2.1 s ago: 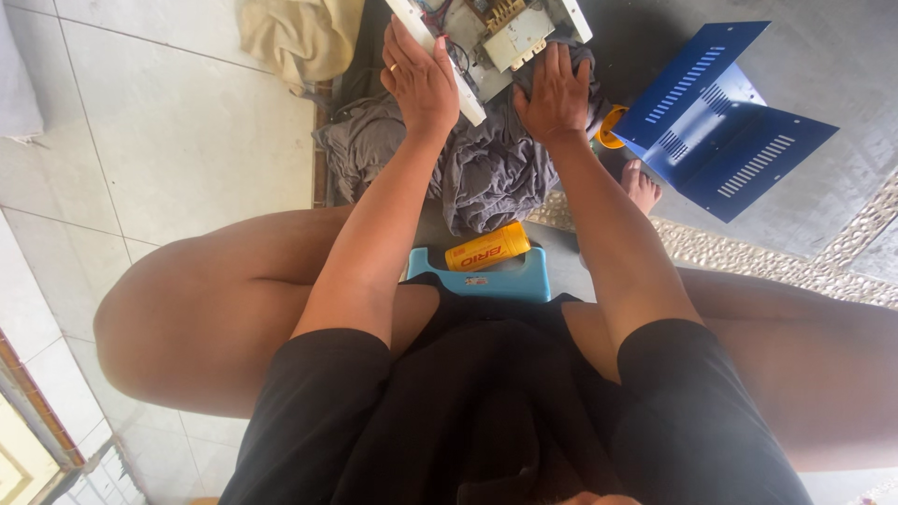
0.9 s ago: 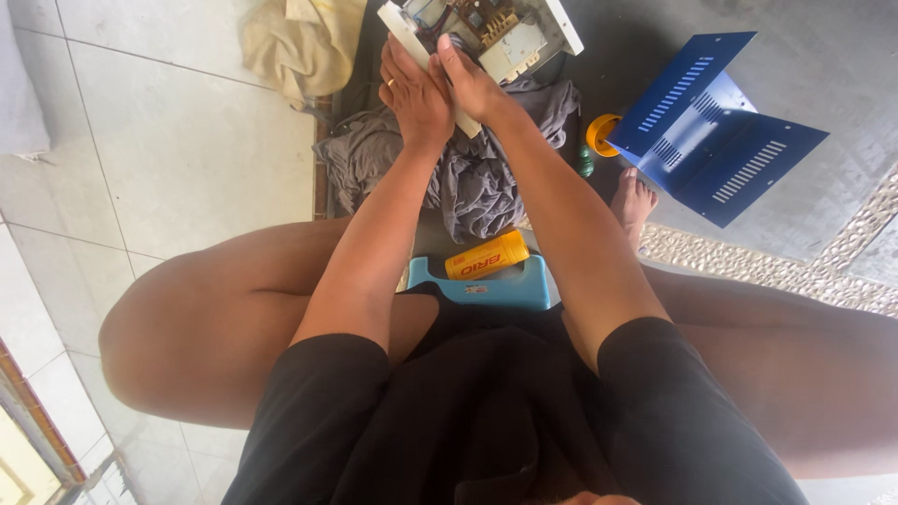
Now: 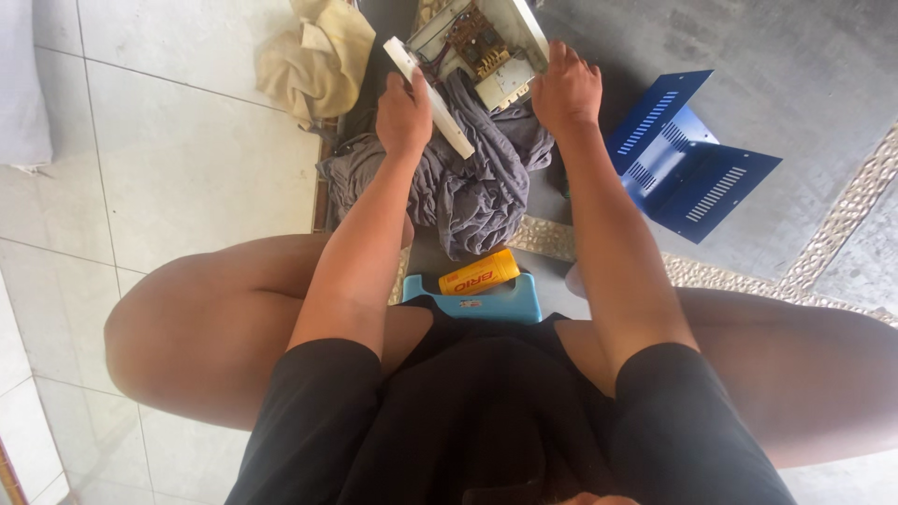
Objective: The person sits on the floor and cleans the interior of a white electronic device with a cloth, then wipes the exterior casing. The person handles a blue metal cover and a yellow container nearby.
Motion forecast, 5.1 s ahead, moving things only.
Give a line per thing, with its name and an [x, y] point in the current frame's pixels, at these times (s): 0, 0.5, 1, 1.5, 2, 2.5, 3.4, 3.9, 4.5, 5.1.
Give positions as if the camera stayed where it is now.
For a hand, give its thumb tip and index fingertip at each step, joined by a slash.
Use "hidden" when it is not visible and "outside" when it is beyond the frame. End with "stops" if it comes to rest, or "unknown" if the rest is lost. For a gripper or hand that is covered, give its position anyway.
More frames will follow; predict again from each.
white open electronic device chassis: [471, 63] [473, 62] [467, 80] [452, 90] [430, 108] [420, 115] [420, 115] [492, 88] [528, 81] [528, 77]
gray cloth: [456, 180] [456, 180] [456, 180] [456, 180] [470, 186] [475, 191] [426, 169] [441, 159] stops
left hand: [421, 70]/[413, 91] [445, 94]/[435, 119] [465, 133]/[473, 158] [481, 149]/[504, 165] [454, 111]/[446, 111] [410, 151]/[405, 139] [406, 70]/[396, 39] [442, 53]/[445, 40] [433, 54]/[422, 17] [432, 55]/[427, 25]
right hand: [544, 69]/[556, 44] [554, 57]/[554, 57] [532, 37]/[532, 35] [513, 37]/[514, 4] [543, 118]/[551, 116] [546, 202]/[592, 205] [425, 131]/[437, 108] [430, 117]/[449, 69] [442, 108]/[449, 79] [469, 76]/[469, 54]

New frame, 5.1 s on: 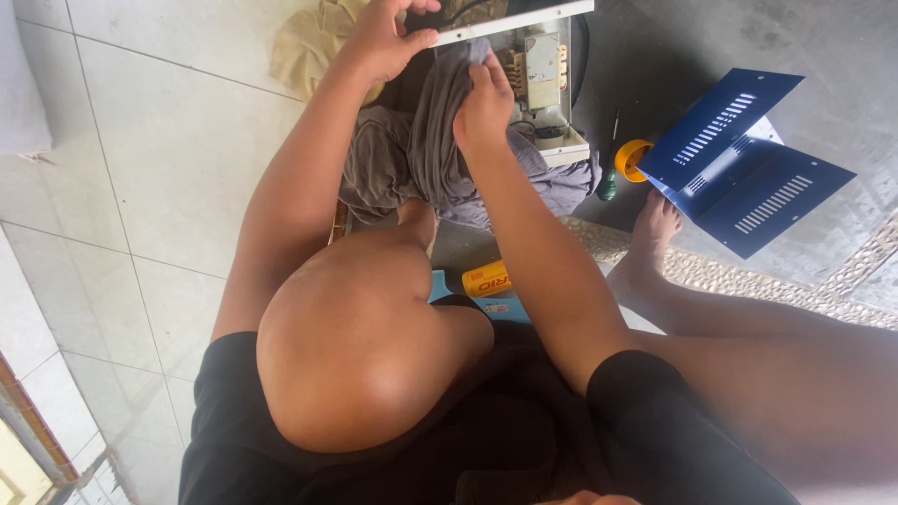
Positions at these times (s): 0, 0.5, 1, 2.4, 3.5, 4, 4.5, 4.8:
white open electronic device chassis: [522, 79] [513, 83] [509, 85] [423, 97] [467, 105] [463, 104] [479, 101] [478, 102]
gray cloth: [442, 147] [440, 154] [439, 156] [447, 174] [385, 170] [391, 151] stops
left hand: [435, 41]/[431, 8] [436, 41]/[437, 29] [434, 41]/[434, 30] [434, 41]/[419, 35] [314, 153]/[336, 132] [396, 103]/[386, 72] [443, 102]/[445, 87] [453, 125]/[447, 109]
right hand: [476, 63]/[477, 38] [455, 75]/[462, 41] [445, 74]/[446, 47] [490, 158]/[500, 136] [486, 197]/[499, 169] [495, 177]/[501, 173] [495, 177]/[502, 173] [485, 190]/[499, 167]

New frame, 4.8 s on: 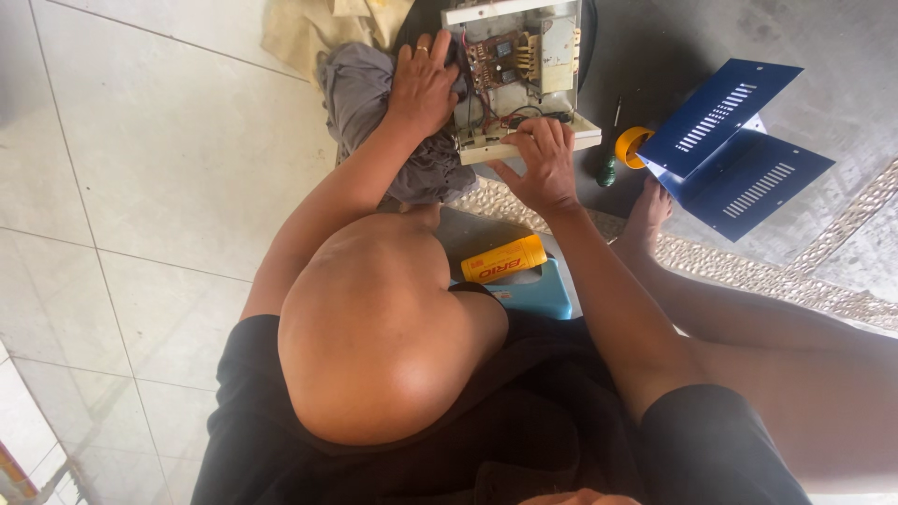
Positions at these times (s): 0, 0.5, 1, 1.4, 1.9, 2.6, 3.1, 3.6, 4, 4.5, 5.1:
left hand: [452, 95]/[446, 76] [455, 93]/[447, 55] [449, 121]/[454, 112] [451, 100]/[454, 72] [439, 131]/[433, 121] [454, 96]/[449, 88] [461, 117]/[463, 118] [461, 115]/[468, 118] [458, 118]/[460, 124] [454, 113]/[470, 104] [449, 88]/[453, 79]

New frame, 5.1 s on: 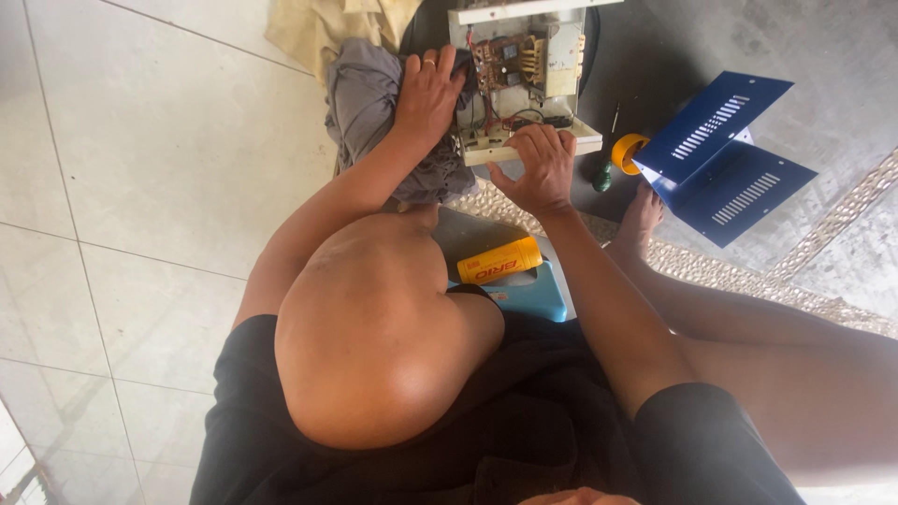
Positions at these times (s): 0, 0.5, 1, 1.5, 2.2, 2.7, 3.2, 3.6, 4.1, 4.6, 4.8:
gray cloth: [383, 118] [386, 120] [385, 120] [388, 123] [386, 115] [414, 124] [449, 99] [450, 99] [397, 126] [408, 148] [410, 139]
left hand: [447, 88]/[451, 79] [449, 95]/[448, 81] [447, 67]/[454, 31] [462, 82]/[461, 79] [455, 70]/[453, 30] [476, 73]/[455, 72] [554, 79]/[548, 18] [520, 68]/[515, 36] [361, 72]/[340, 60] [432, 98]/[427, 87] [472, 101]/[472, 86]
right hand: [493, 165]/[511, 149] [492, 164]/[513, 151] [493, 167]/[512, 151] [491, 168]/[511, 152] [493, 168]/[512, 152] [495, 168]/[515, 152] [497, 168]/[517, 149] [496, 168]/[516, 150] [514, 151]/[524, 146] [548, 112]/[552, 119] [550, 115]/[554, 120]

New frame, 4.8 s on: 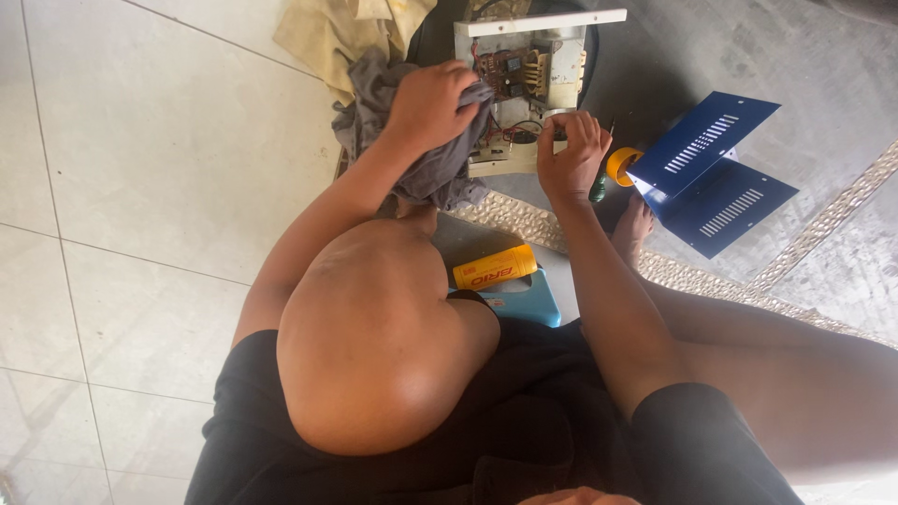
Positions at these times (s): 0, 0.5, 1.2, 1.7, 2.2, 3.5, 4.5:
gray cloth: [410, 137] [415, 121] [415, 121] [425, 105] [425, 102] stops
left hand: [474, 103]/[474, 89] [498, 82]/[491, 60] [496, 79]/[481, 79] [522, 87]/[536, 39] [524, 79]/[529, 73] [523, 87]/[533, 76] [515, 78]/[541, 58]

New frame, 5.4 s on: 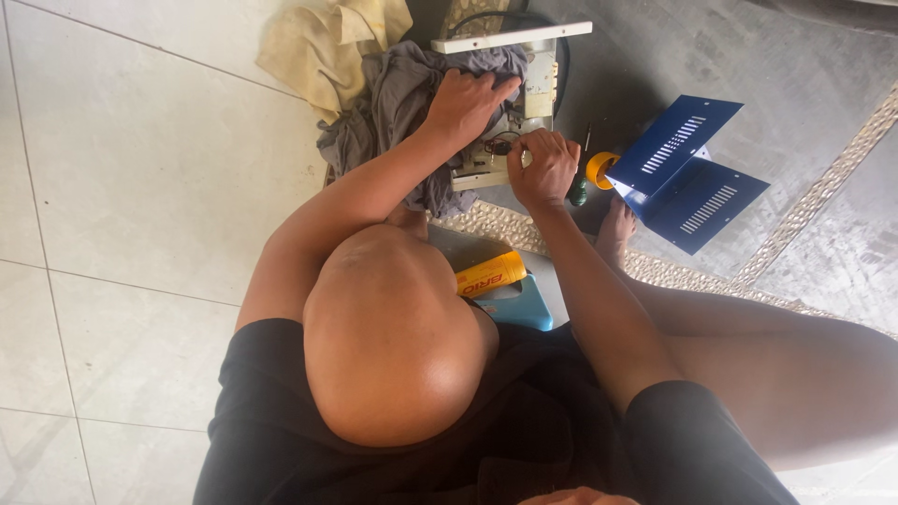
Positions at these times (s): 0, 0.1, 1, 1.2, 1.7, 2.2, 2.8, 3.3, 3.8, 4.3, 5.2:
gray cloth: [404, 121] [405, 120] [420, 133] [398, 129] [375, 129] [365, 127] [368, 117] stops
left hand: [488, 98]/[514, 78] [488, 96]/[515, 74] [432, 68]/[435, 81] [344, 87]/[350, 100] [299, 68]/[220, 58] [414, 169]/[402, 152] [437, 138]/[442, 141] [436, 147]/[444, 148] [429, 116]/[429, 103] [445, 139]/[444, 144] [440, 142]/[455, 148]
right hand: [518, 147]/[521, 151] [519, 145]/[522, 149] [521, 143]/[523, 148] [519, 142]/[522, 146] [518, 139]/[520, 140] [497, 145]/[502, 148] stops

